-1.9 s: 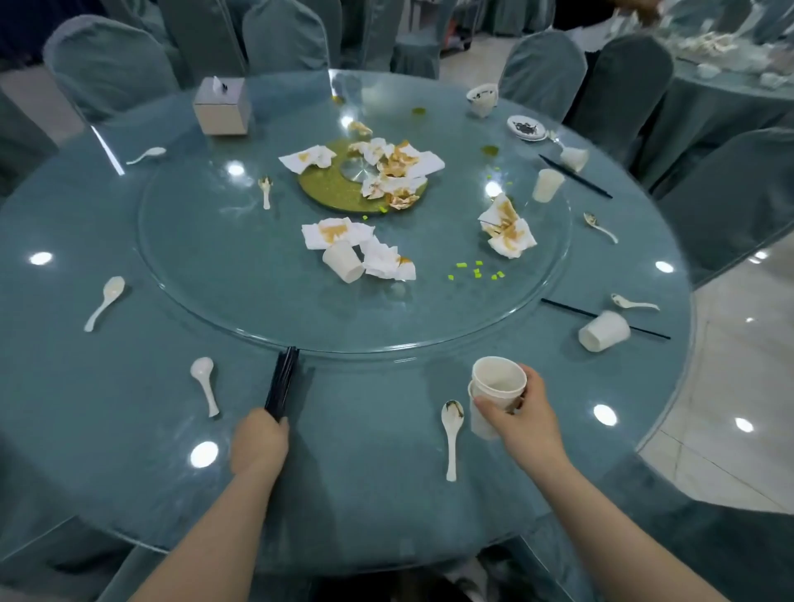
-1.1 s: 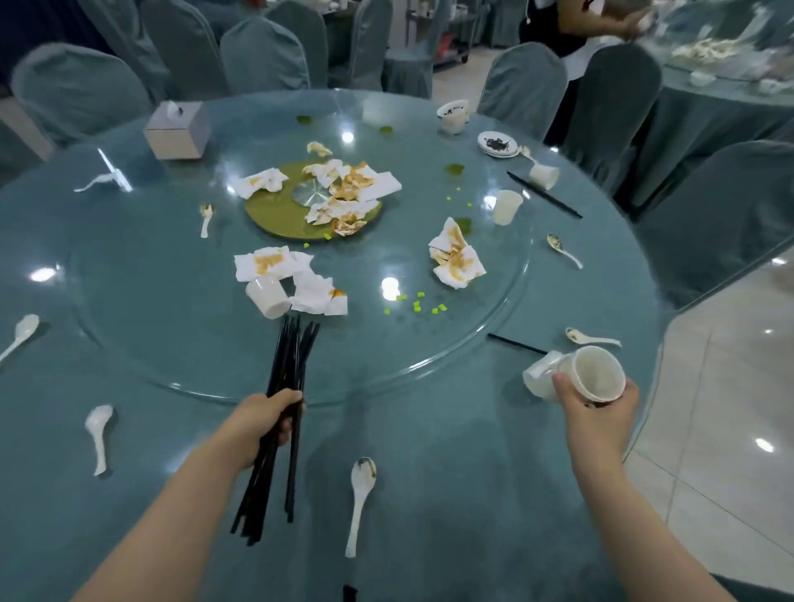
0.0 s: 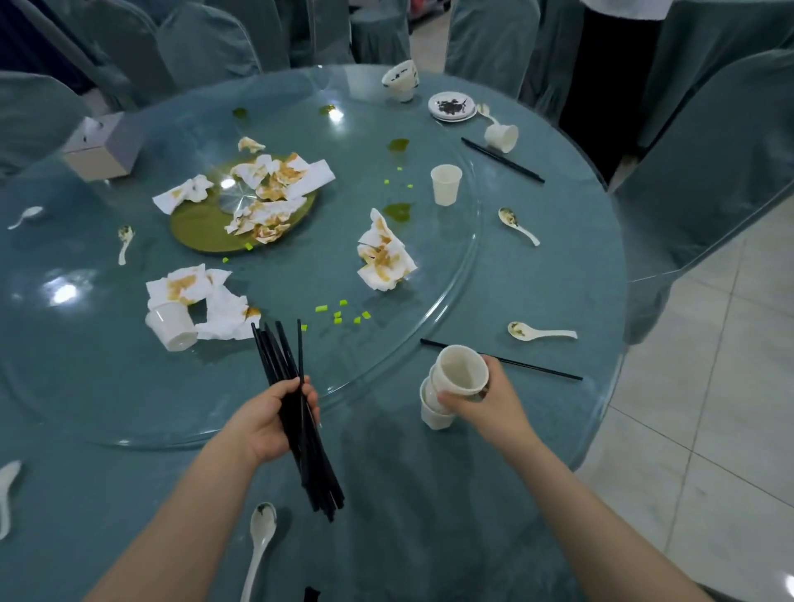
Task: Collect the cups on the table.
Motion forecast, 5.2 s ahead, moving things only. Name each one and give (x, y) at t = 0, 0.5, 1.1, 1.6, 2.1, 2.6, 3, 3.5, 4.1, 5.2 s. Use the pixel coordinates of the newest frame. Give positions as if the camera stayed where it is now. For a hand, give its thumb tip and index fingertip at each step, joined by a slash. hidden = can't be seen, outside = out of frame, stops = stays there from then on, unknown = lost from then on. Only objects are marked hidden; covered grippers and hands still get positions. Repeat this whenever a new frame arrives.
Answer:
bundle of black chopsticks: (298, 420) (249, 439) (154, 516) outside outside outside outside outside (738, 244) (505, 179)
stack of white paper cups: (457, 376) (442, 404) outside hidden hidden hidden hidden outside outside (560, 129)
white paper cup: (437, 411) (433, 430) (438, 569) outside hidden hidden outside outside outside hidden
left hand: (305, 381)/(311, 382) (258, 395)/(264, 398) (172, 469)/(166, 478) (372, 585)/outside outside outside outside outside (710, 214)/(737, 209) (482, 164)/(486, 152)
right hand: (438, 398)/(459, 363) (419, 421)/(445, 382) (435, 591)/(475, 550) outside unknown

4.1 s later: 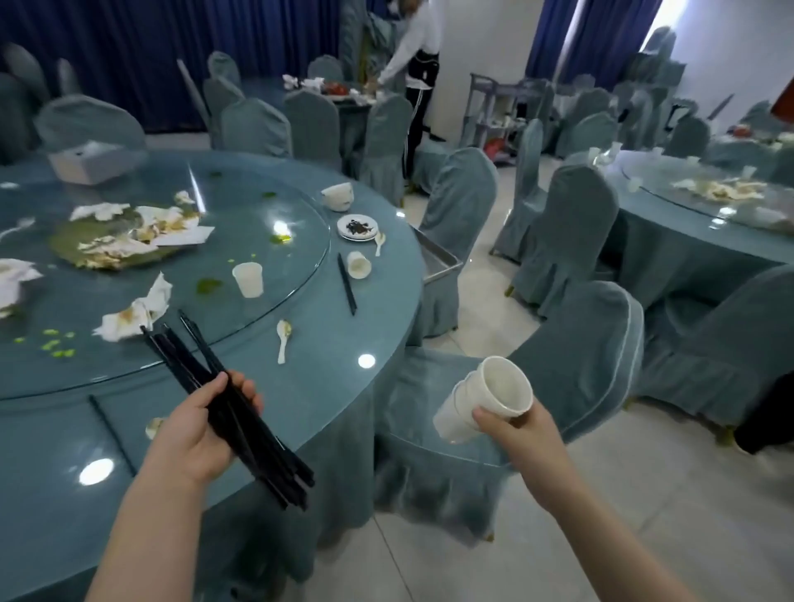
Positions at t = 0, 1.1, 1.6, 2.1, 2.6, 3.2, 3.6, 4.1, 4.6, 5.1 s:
bundle of black chopsticks: (230, 412) (228, 295) (232, 291) (241, 295) (231, 301) (188, 322) (186, 325) (235, 293) (250, 265) (277, 236)
stack of white paper cups: (496, 391) (362, 270) (361, 278) (365, 238) (354, 239) stops
white paper cup: (248, 279) (248, 279) (248, 279) (248, 279) (248, 279) (248, 279) (260, 267) (355, 220) (353, 227) (354, 229)
left hand: (229, 373)/(238, 377) (226, 267)/(232, 259) (230, 266)/(236, 260) (237, 270)/(243, 263) (225, 275)/(230, 269) (173, 299)/(178, 290) (172, 304)/(176, 294) (228, 270)/(233, 262) (246, 245)/(249, 237) (283, 216)/(283, 208)
right hand: (470, 416)/(482, 385) (363, 289)/(356, 261) (369, 290)/(350, 270) (357, 255)/(359, 241) (361, 267)/(370, 266) (261, 278)/(258, 260) (259, 269)/(253, 251) (344, 219)/(355, 199) (345, 220)/(344, 213) (338, 214)/(317, 224)

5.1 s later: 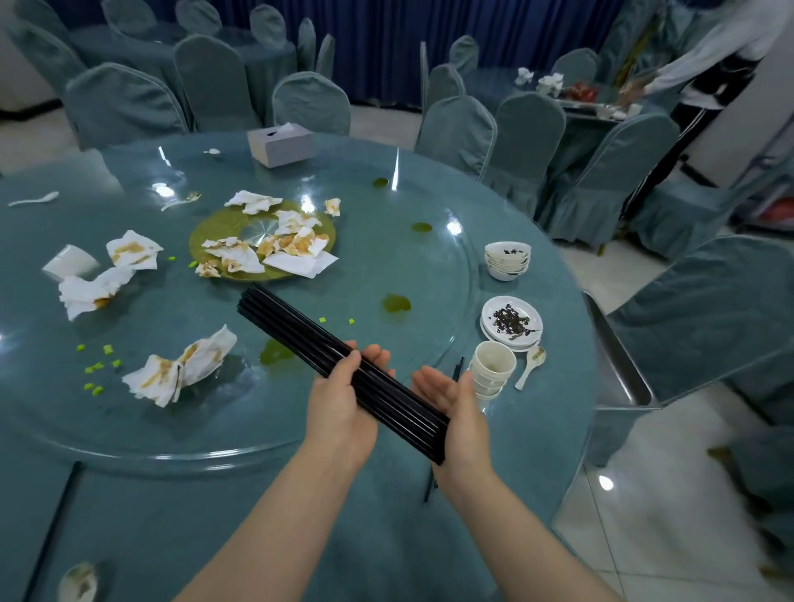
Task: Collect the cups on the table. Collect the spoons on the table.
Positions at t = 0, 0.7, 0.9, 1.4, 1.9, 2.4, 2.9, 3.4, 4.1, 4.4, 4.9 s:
bundle of black chopsticks: (345, 370) (362, 375) (391, 398) (448, 452) (442, 424) (432, 429) stops
white ceramic spoon: (310, 491) (310, 491) (310, 491) (310, 491) (310, 483) (336, 455) (381, 396) (378, 381) (302, 435) (212, 497) (111, 567)
white ceramic spoon: (531, 365) (531, 365) (531, 365) (531, 365) (531, 365) (531, 365) (531, 365) (537, 359) (493, 452) (365, 474) (92, 558)
left hand: (361, 353)/(361, 345) (392, 387)/(390, 381) (398, 408)/(406, 405) (310, 485)/(298, 473) (304, 518)/(296, 520) (335, 483)/(324, 484) (384, 419)/(380, 419) (384, 405)/(382, 405) (305, 467)/(303, 473) (202, 532)/(209, 542) outside/(111, 598)
right hand: (461, 370)/(417, 372) (405, 452)/(412, 442) (428, 476)/(436, 472) (453, 511)/(453, 517) (431, 465)/(445, 462) (458, 457)/(469, 457) (518, 430)/(521, 427) (520, 377)/(525, 388) (481, 472)/(477, 493) (363, 504)/(355, 528) outside/(109, 594)

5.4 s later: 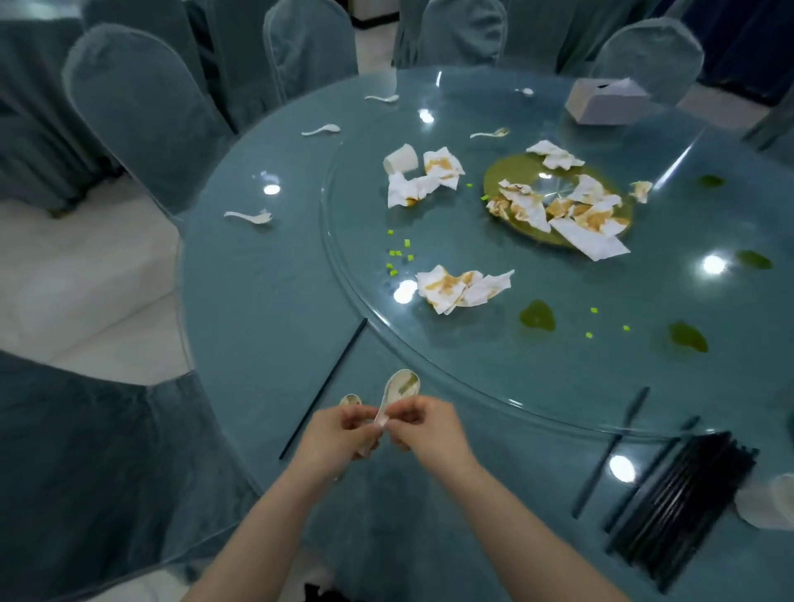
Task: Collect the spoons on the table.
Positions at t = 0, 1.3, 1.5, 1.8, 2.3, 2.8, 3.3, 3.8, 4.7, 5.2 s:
white ceramic spoon: (397, 392) (310, 407) (348, 399) (398, 390) (401, 397) (162, 483) outside outside outside (57, 168)
single black chopstick: (323, 389) (414, 433) (474, 395) (582, 470) (608, 470) (608, 470) hidden hidden hidden hidden
left hand: (380, 428)/(388, 420) (308, 442)/(308, 435) (340, 436)/(340, 428) (388, 426)/(389, 420) (377, 421)/(384, 428) (156, 512)/(168, 499) outside outside outside outside
right hand: (389, 427)/(386, 417) (399, 418)/(401, 401) (476, 447)/(476, 421) (554, 484)/(564, 458) (496, 428)/(495, 406) (186, 504)/(184, 476) outside outside outside (53, 171)/(59, 170)

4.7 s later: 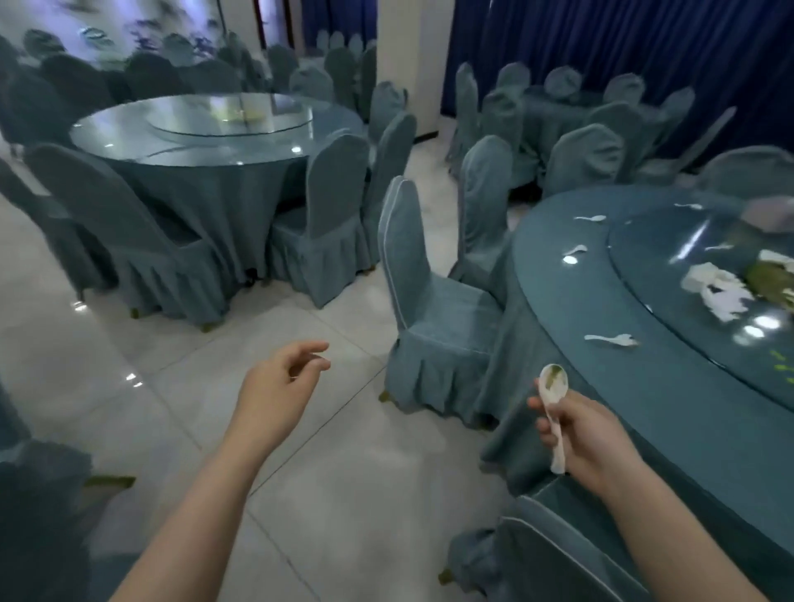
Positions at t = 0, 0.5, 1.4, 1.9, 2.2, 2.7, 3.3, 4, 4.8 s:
white ceramic spoon: (553, 400) (598, 320) (627, 331) (634, 340) (640, 330) (633, 319) (642, 302) (631, 250) (637, 258)
white ceramic spoon: (576, 249) (576, 249) (576, 249) (576, 249) (581, 248) (583, 262) (592, 262) (618, 262) hidden
left hand: (321, 358)/(330, 343) (407, 244)/(417, 237) (537, 218)/(545, 214) (573, 231)/(580, 231) (578, 244)/(574, 244) (572, 257)/(568, 256) (582, 257)/(584, 261) (601, 256)/(614, 256) (632, 261)/(630, 265)
right hand: (543, 409)/(529, 390) (591, 323)/(581, 320) (616, 339)/(611, 344) (625, 341)/(633, 349) (632, 331)/(646, 334) (623, 319)/(637, 323) (630, 302)/(637, 305) (623, 255)/(621, 253) (619, 265)/(630, 258)

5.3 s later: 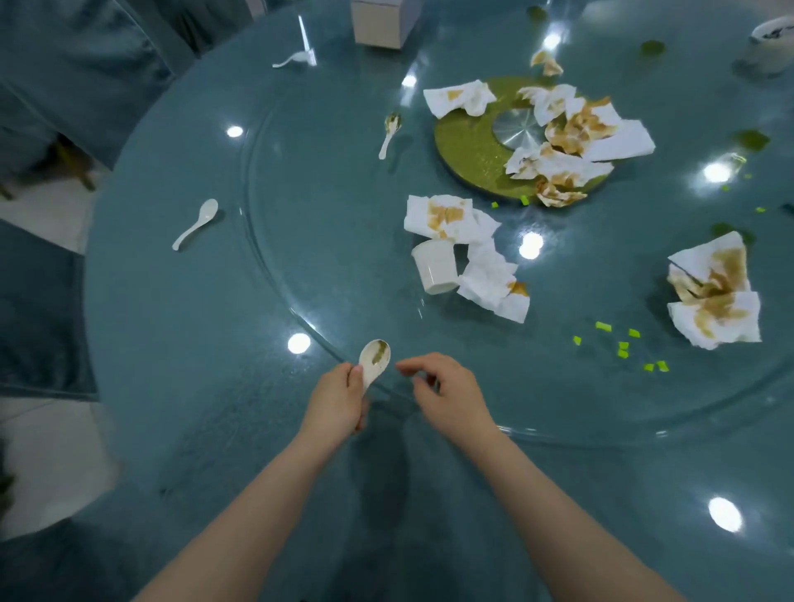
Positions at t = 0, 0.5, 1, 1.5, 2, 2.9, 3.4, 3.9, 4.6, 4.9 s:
white paper cup: (435, 266) (434, 261) (331, 365) outside outside outside outside outside outside (106, 228)
white ceramic spoon: (373, 362) (297, 374) (123, 495) outside hidden hidden outside outside outside (6, 124)
left hand: (353, 366)/(362, 389) (290, 383)/(302, 397) (120, 507)/(146, 518) outside unknown
right hand: (419, 380)/(394, 368) (417, 274)/(455, 259) (325, 387)/(341, 360) outside outside outside outside outside outside (99, 239)/(114, 224)

